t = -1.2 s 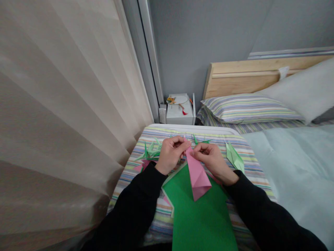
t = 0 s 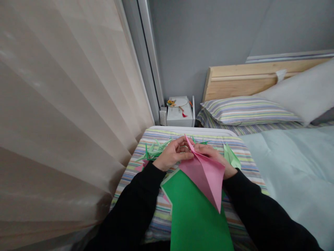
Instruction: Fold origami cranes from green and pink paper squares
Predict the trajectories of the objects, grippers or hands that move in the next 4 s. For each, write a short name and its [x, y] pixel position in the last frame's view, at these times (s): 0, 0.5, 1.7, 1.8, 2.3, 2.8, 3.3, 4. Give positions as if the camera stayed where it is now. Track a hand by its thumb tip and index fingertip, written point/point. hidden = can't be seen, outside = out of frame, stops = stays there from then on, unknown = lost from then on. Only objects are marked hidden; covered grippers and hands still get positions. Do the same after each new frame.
pink origami paper: [205, 172] [206, 156] [195, 155] [194, 155] [191, 151] [193, 151] [196, 148] [202, 144]
left hand: [196, 156]/[193, 146] [185, 141]/[182, 142] [192, 151]/[188, 147] [191, 150]/[187, 147] [186, 140]/[184, 142] [183, 141]/[184, 140] [191, 153]/[190, 147] [157, 128]/[180, 135]
right hand: [193, 150]/[198, 156] [213, 130]/[198, 145] [203, 139]/[203, 146] [204, 137]/[203, 145] [209, 133]/[212, 147] [211, 132]/[214, 148] [218, 130]/[215, 143] [216, 133]/[212, 136]

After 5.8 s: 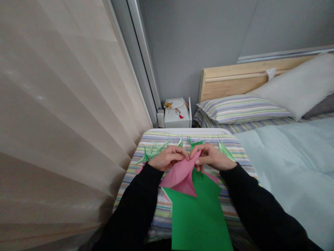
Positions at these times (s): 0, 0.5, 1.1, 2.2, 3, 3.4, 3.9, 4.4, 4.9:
pink origami paper: [182, 174] [193, 133] [185, 143] [190, 132] [181, 143] [194, 149] [186, 171] stops
left hand: [189, 160]/[187, 161] [170, 140]/[167, 133] [184, 146]/[184, 145] [183, 142]/[178, 147] [184, 150]/[186, 150] [196, 151]/[193, 155] [195, 164]/[187, 166] [198, 164]/[189, 167] [198, 165]/[185, 163]
right hand: [193, 163]/[190, 160] [209, 138]/[211, 132] [191, 152]/[192, 144] [201, 138]/[204, 141] [192, 149]/[189, 150] [196, 147]/[199, 147] [196, 157]/[203, 158] [195, 158]/[201, 157] [195, 155]/[202, 156]

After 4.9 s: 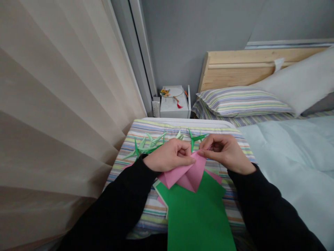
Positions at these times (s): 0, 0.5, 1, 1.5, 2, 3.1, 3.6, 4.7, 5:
pink origami paper: [186, 172] [189, 165] [191, 159] [191, 159] [191, 160] [191, 157] [191, 157] [195, 153] [194, 155]
left hand: [200, 166]/[184, 161] [200, 157]/[198, 148] [200, 151]/[199, 147] [198, 151]/[203, 144] [197, 151]/[202, 142] [202, 153]/[201, 139] [201, 150]/[201, 141] [200, 148]/[189, 148] [200, 148]/[187, 149]
right hand: [197, 153]/[205, 154] [199, 151]/[206, 143] [197, 149]/[199, 150] [197, 148]/[197, 150] [204, 138]/[207, 152] [200, 144]/[203, 151] [196, 148]/[194, 148] [199, 143]/[201, 146] [199, 144]/[199, 147]

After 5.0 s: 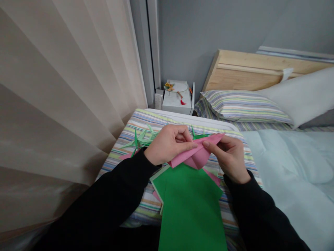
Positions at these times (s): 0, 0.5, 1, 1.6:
left hand: [204, 147]/[190, 146] [201, 145]/[199, 144] [201, 148]/[203, 144] [200, 145]/[199, 143]
right hand: [203, 142]/[202, 146] [203, 143]/[203, 145] [203, 141]/[204, 146] [213, 132]/[211, 148]

